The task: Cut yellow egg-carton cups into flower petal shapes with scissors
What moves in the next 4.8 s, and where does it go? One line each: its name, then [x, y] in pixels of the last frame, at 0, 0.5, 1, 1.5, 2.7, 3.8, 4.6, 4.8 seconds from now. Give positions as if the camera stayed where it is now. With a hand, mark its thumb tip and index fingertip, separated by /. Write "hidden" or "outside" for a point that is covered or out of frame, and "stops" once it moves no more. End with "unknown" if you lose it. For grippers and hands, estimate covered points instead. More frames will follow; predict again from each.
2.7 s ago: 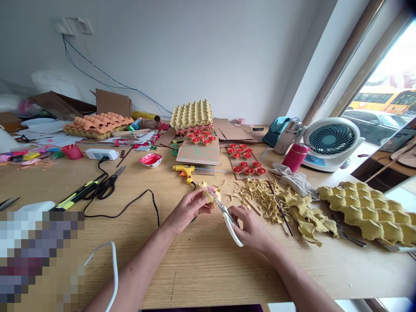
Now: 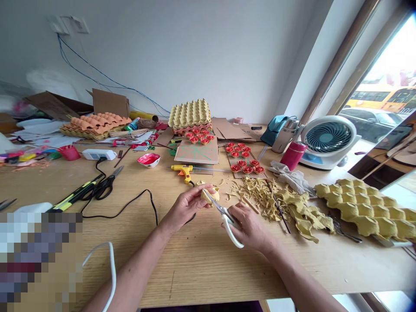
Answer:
white-handled scissors: [226, 215] [237, 203] [241, 196] [239, 196] [235, 200] [236, 196] stops
yellow egg-carton cup: [207, 196] [207, 196] [207, 197] [206, 198] [201, 199] [207, 204] [207, 209] [208, 210]
left hand: [208, 200]/[213, 187] [202, 198]/[210, 186] [211, 207]/[213, 186] [213, 210]/[213, 189] [210, 204]/[201, 191] [214, 203]/[216, 200] [216, 205]/[218, 205] [217, 205]/[216, 207]
right hand: [224, 223]/[235, 227] [231, 209]/[234, 215] [238, 202]/[233, 207] [237, 203]/[232, 208] [232, 210]/[229, 211] [232, 205]/[231, 209] stops

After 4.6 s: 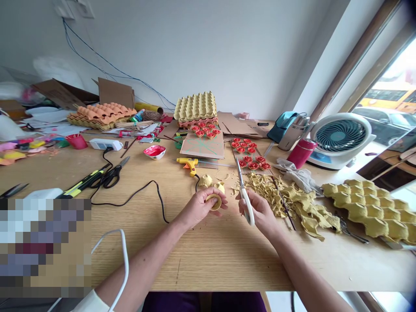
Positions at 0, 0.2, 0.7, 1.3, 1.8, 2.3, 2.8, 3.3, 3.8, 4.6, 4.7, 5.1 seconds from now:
yellow egg-carton cup: [214, 202] [214, 202] [214, 201] [216, 203] [213, 196] [214, 195] [209, 188] [192, 182] [187, 184] [188, 185] [188, 185] [195, 181]
left hand: [223, 198]/[224, 198] [224, 198]/[223, 200] [223, 195]/[223, 197] [224, 198]/[224, 203] [215, 206]/[220, 190] [219, 203]/[222, 186] [217, 195]/[215, 182] [193, 188]/[195, 177] [191, 192]/[188, 181] [190, 191]/[189, 182] [189, 192]/[189, 181] [198, 188]/[194, 177]
right hand: [239, 199]/[237, 203] [239, 200]/[237, 203] [238, 199]/[237, 204] [238, 200]/[237, 204] [238, 200]/[237, 204] [238, 200]/[236, 204] [242, 194]/[234, 206] [247, 188]/[237, 200] [248, 188]/[237, 200] [246, 188]/[236, 200] [247, 188]/[236, 199] [237, 197]/[234, 204]

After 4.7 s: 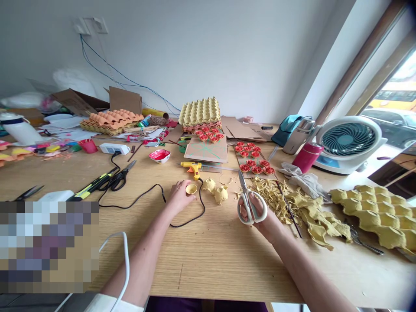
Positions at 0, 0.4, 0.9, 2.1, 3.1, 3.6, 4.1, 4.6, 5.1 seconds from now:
white-handled scissors: [247, 196] [243, 199] [231, 207] [237, 201] [230, 205] [231, 206] [232, 206] stops
yellow egg-carton cup: [191, 189] [198, 185] [208, 189] [212, 195] [213, 191] [217, 196] stops
left hand: [192, 195]/[192, 184] [201, 191]/[197, 181] [216, 197]/[210, 183] [225, 201]/[217, 192] [224, 199]/[217, 189] [225, 205]/[219, 193] [226, 204]/[220, 193] [223, 202]/[220, 189] [223, 204]/[219, 193]
right hand: [250, 192]/[239, 204] [240, 201]/[237, 209] [229, 218]/[236, 219] [234, 206]/[235, 214] [232, 214]/[237, 214] [232, 215]/[235, 213] [234, 216]/[241, 218] [236, 216]/[244, 219] [236, 215]/[242, 216]

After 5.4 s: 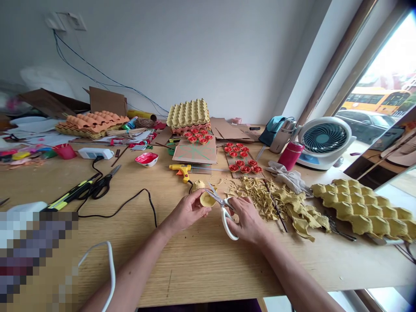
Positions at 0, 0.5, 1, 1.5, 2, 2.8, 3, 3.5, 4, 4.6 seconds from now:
left hand: [212, 208]/[213, 198] [210, 207]/[212, 197] [206, 202]/[210, 194] [207, 204]/[212, 200] [203, 200]/[210, 199] [199, 200]/[206, 189] [198, 198]/[206, 189] [197, 194]/[205, 190] [210, 207]/[206, 193] [210, 205]/[209, 196]

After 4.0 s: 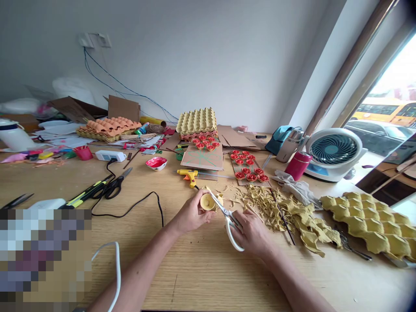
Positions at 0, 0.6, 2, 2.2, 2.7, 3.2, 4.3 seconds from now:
white-handled scissors: [228, 217] [228, 216] [263, 198] [270, 199] [263, 199] [241, 208] [231, 214]
yellow egg-carton cup: [207, 202] [209, 204] [205, 198] [203, 196] [199, 194] [203, 196] [206, 196]
left hand: [217, 213]/[212, 198] [216, 211]/[215, 201] [210, 206]/[209, 192] [207, 203]/[206, 192] [204, 199]/[204, 188] [211, 202]/[210, 191] [211, 202]/[209, 190]
right hand: [229, 225]/[236, 229] [230, 224]/[236, 227] [266, 193]/[256, 200] [276, 192]/[262, 198] [267, 191]/[254, 201] [243, 205]/[235, 217] [226, 220]/[232, 228]

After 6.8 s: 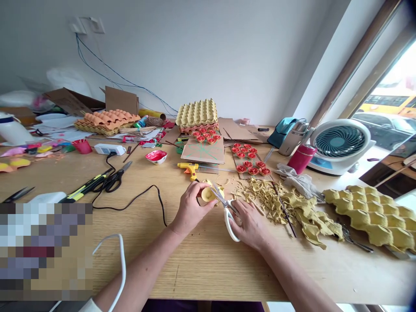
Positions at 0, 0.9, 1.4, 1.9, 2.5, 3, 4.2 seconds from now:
white-handled scissors: [227, 208] [228, 208] [231, 205] [232, 204] [233, 203] [233, 203] [238, 200]
yellow egg-carton cup: [208, 195] [211, 198] [209, 192] [206, 189] [188, 187] stops
left hand: [214, 199]/[211, 188] [216, 203]/[211, 194] [215, 200]/[210, 186] [207, 194]/[208, 181] [187, 191]/[190, 182] [191, 192]/[187, 180] [196, 189]/[199, 177]
right hand: [228, 216]/[231, 217] [229, 217]/[236, 219] [231, 213]/[239, 217] [232, 211]/[239, 215] [233, 212]/[239, 215] [233, 210]/[240, 215] [236, 207]/[242, 212]

